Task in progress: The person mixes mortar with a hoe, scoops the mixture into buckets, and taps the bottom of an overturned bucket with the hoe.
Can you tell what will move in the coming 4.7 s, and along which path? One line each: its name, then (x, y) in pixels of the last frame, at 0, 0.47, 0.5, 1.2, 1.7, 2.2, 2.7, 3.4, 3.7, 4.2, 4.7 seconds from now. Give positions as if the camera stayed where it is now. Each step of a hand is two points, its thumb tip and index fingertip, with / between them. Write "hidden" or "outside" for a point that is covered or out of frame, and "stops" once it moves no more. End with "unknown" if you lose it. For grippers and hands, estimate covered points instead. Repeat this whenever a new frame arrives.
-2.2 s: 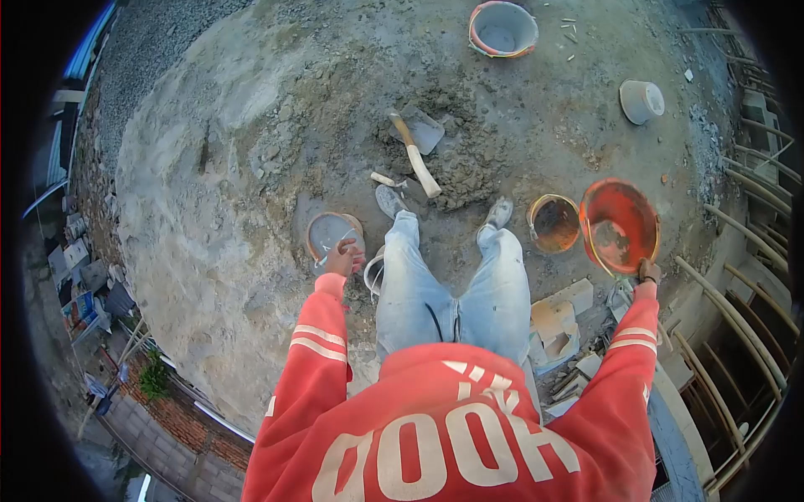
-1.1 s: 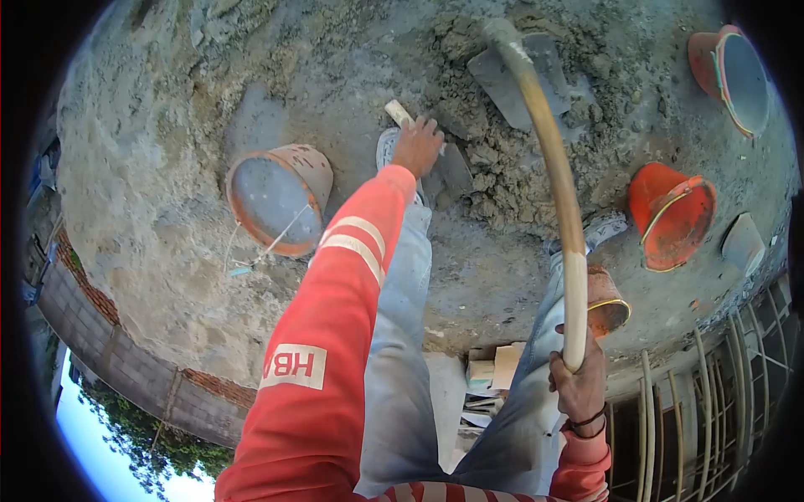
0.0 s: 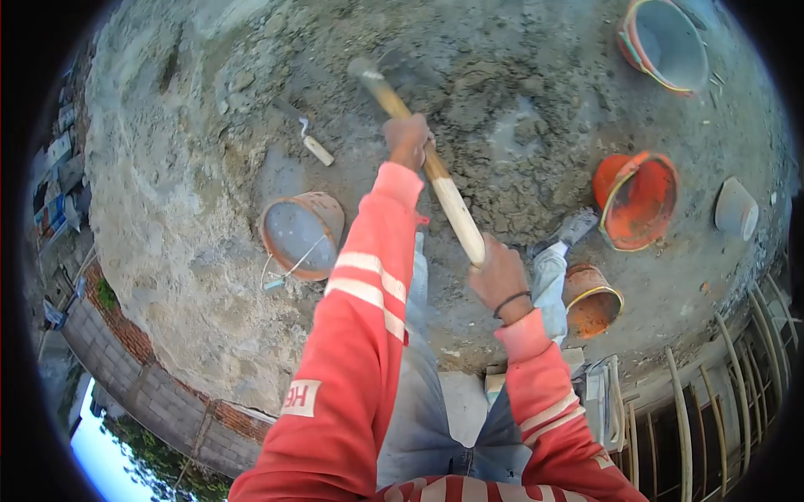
wooden-handled hoe: (421, 144) (506, 161) (512, 159) (563, 162) (534, 200) (545, 148) (623, 136) (560, 228) (510, 255) (504, 213) (517, 80)
left hand: (416, 117)/(415, 119) (547, 195)/(532, 189) (555, 186)/(539, 180) (550, 184)/(536, 172) (555, 226)/(545, 221) (529, 159)/(519, 151) (608, 135)/(600, 132) (570, 237)/(561, 237) (550, 251)/(540, 251) (519, 216)/(515, 217) (525, 64)/(518, 62)
right hand: (473, 258)/(480, 239) (548, 331)/(553, 319) (551, 323)/(555, 312) (529, 321)/(536, 313) (536, 371)/(542, 358) (519, 304)/(525, 293) (595, 272)/(597, 263) (556, 391)/(557, 380) (560, 379)/(564, 368) (523, 367)/(532, 350) (513, 262)/(521, 247)

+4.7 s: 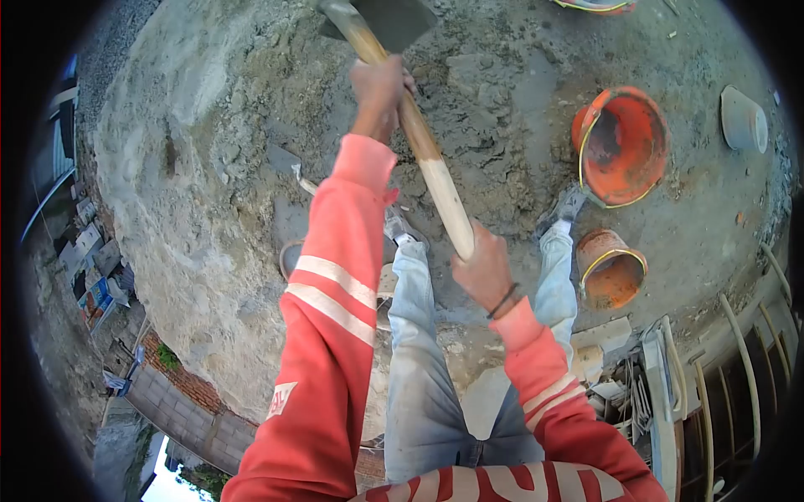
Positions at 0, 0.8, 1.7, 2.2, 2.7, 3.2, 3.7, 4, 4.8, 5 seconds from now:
wooden-handled hoe: (392, 85) (450, 131) (492, 220) (461, 228) (483, 215) (526, 65) (535, 187) (527, 242) (653, 243) (637, 206)
left hand: (403, 63)/(397, 65) (475, 155)/(452, 145) (500, 213)/(499, 215) (477, 189)/(462, 191) (493, 211)/(488, 212) (533, 64)/(525, 64) (540, 200)/(528, 192) (536, 245)/(532, 246) (679, 229)/(670, 224) (668, 197)/(661, 194)
right hand: (454, 252)/(461, 235) (496, 313)/(500, 300) (506, 372)/(523, 353) (555, 333)/(559, 323) (500, 348)/(506, 337) (550, 223)/(558, 214) (506, 330)/(514, 326) (508, 351)/(512, 354) (628, 406)/(638, 386) (620, 338)/(630, 322)

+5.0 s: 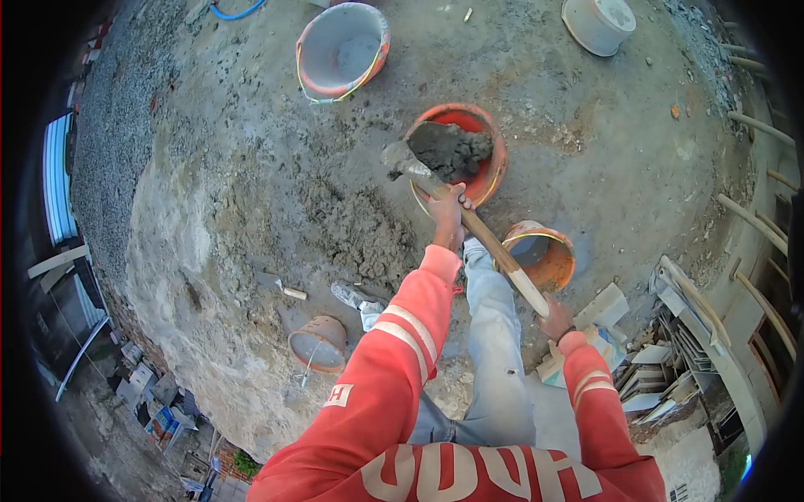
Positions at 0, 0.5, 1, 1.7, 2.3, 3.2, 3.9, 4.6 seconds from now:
wooden-handled hoe: (459, 207) (328, 221) (365, 268) (386, 274) (425, 229) (389, 265) (379, 306) (468, 231)
left hand: (462, 186)/(454, 189) (319, 193)/(314, 196) (377, 268)/(380, 271) (391, 244)/(390, 246) (429, 206)/(420, 207) (405, 275)/(397, 273) (399, 283)/(398, 285) (475, 216)/(464, 219)
right hand: (540, 317)/(544, 298) (438, 322)/(440, 305) (386, 352)/(397, 342) (480, 425)/(485, 406) (534, 316)/(536, 304) (422, 360)/(430, 348) (403, 402)/(407, 402) (549, 310)/(549, 298)

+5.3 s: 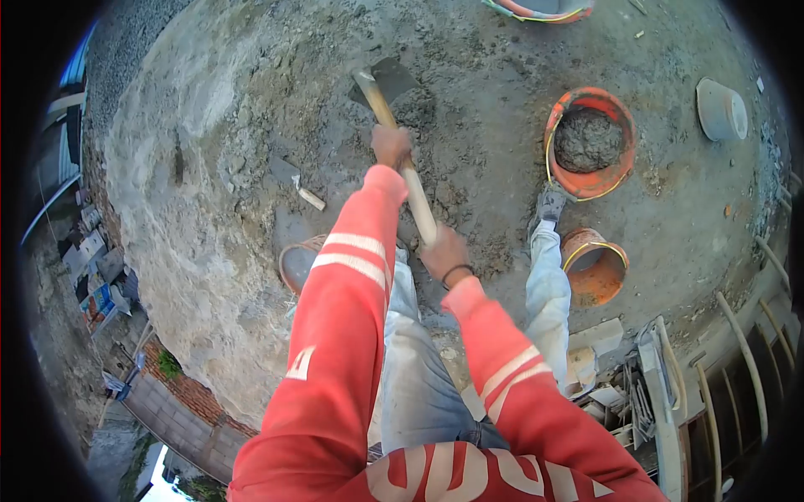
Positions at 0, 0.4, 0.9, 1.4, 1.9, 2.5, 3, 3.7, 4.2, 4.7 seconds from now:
wooden-handled hoe: (389, 125) (448, 199) (533, 210) (590, 232) (578, 203) (519, 115) (512, 153) (509, 140) (574, 132) (555, 153)
large red-orange bucket: (589, 143) (589, 143) (589, 143) (589, 143) (589, 143) (589, 143) (589, 143) (620, 177) (628, 183) (628, 183)
left hand: (403, 133)/(393, 135) (464, 208)/(456, 208) (527, 177)/(523, 180) (653, 225)/(640, 222) (606, 176)/(599, 181) (524, 120)/(512, 117) (526, 152)/(519, 150) (518, 132)/(521, 134) (575, 133)/(571, 131) (560, 154)/(552, 157)
right hand: (423, 245)/(431, 234) (442, 306)/(447, 308) (578, 424)/(586, 402) (596, 336)/(596, 328) (603, 326)/(605, 314) (537, 245)/(541, 237) (558, 212)/(572, 190) (655, 211)/(663, 219) (560, 258)/(566, 245) (546, 270)/(556, 258)

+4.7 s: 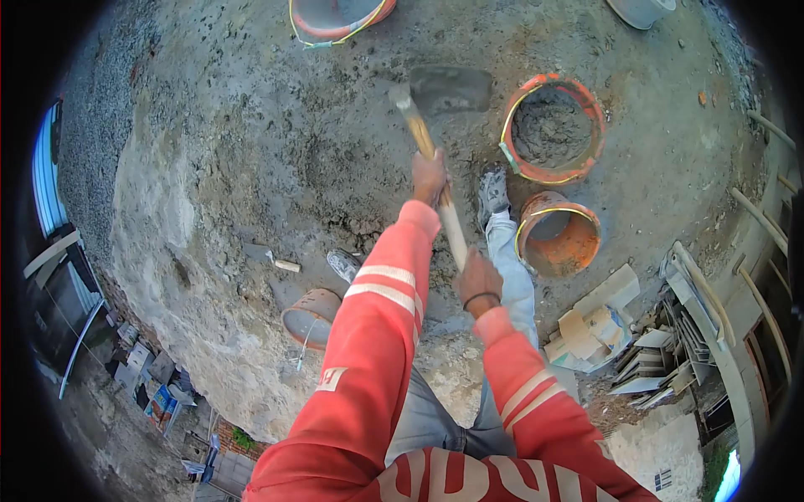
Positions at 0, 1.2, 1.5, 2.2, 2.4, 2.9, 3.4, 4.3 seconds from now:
wooden-handled hoe: (428, 153) (419, 251) (498, 226) (353, 167) (293, 165) (355, 237) (411, 279) (534, 232)
left hand: (441, 149)/(436, 156) (423, 233)/(424, 236) (560, 235)/(549, 225) (350, 143)/(342, 137) (299, 155)/(292, 154) (363, 252)/(354, 252) (426, 288)/(421, 290) (594, 215)/(583, 217)
right hand: (462, 275)/(472, 258) (467, 432)/(473, 425) (547, 396)/(550, 382) (458, 325)/(463, 309) (364, 279)/(369, 268) (395, 340)/(400, 332) (400, 372)/(402, 374) (584, 349)/(585, 341)

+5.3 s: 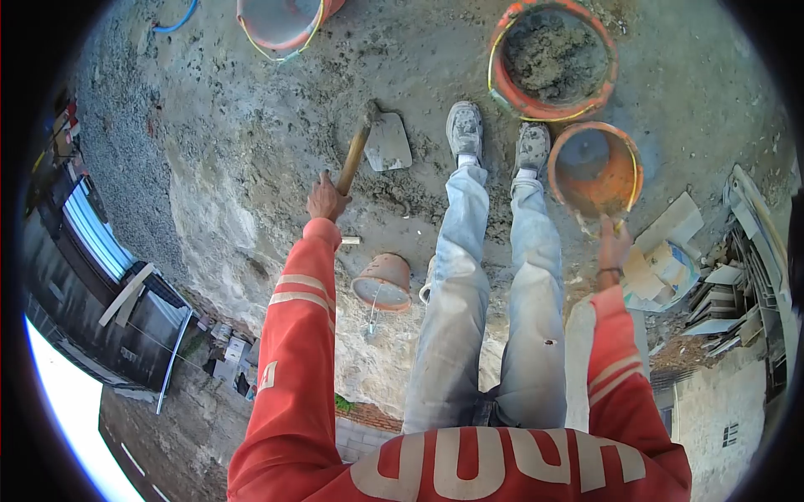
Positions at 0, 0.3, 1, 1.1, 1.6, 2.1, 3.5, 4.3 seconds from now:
wooden-handled hoe: (354, 156) (350, 179) stops
small mason's trowel: (345, 240) (345, 240) (345, 240) (345, 240) (345, 240) (345, 240) (497, 249) (561, 98)
small orange bucket with yellow handle: (594, 171) (581, 201) (562, 152) (563, 151) (591, 196) (617, 168) (619, 176) (619, 176)
left hand: (349, 194)/(330, 172) (481, 193)/(464, 168) (556, 168)/(553, 181) (559, 167)/(556, 180) (501, 310)/(483, 275) (400, 347)/(394, 344) (458, 329)/(445, 303) (368, 272)/(364, 262)
right hand: (599, 214)/(600, 228) (606, 281)/(600, 298) (647, 127)/(648, 151) (648, 123)/(649, 145) (632, 280)/(639, 284) (624, 255)/(634, 238) (467, 292)/(477, 280) (547, 117)/(546, 119)

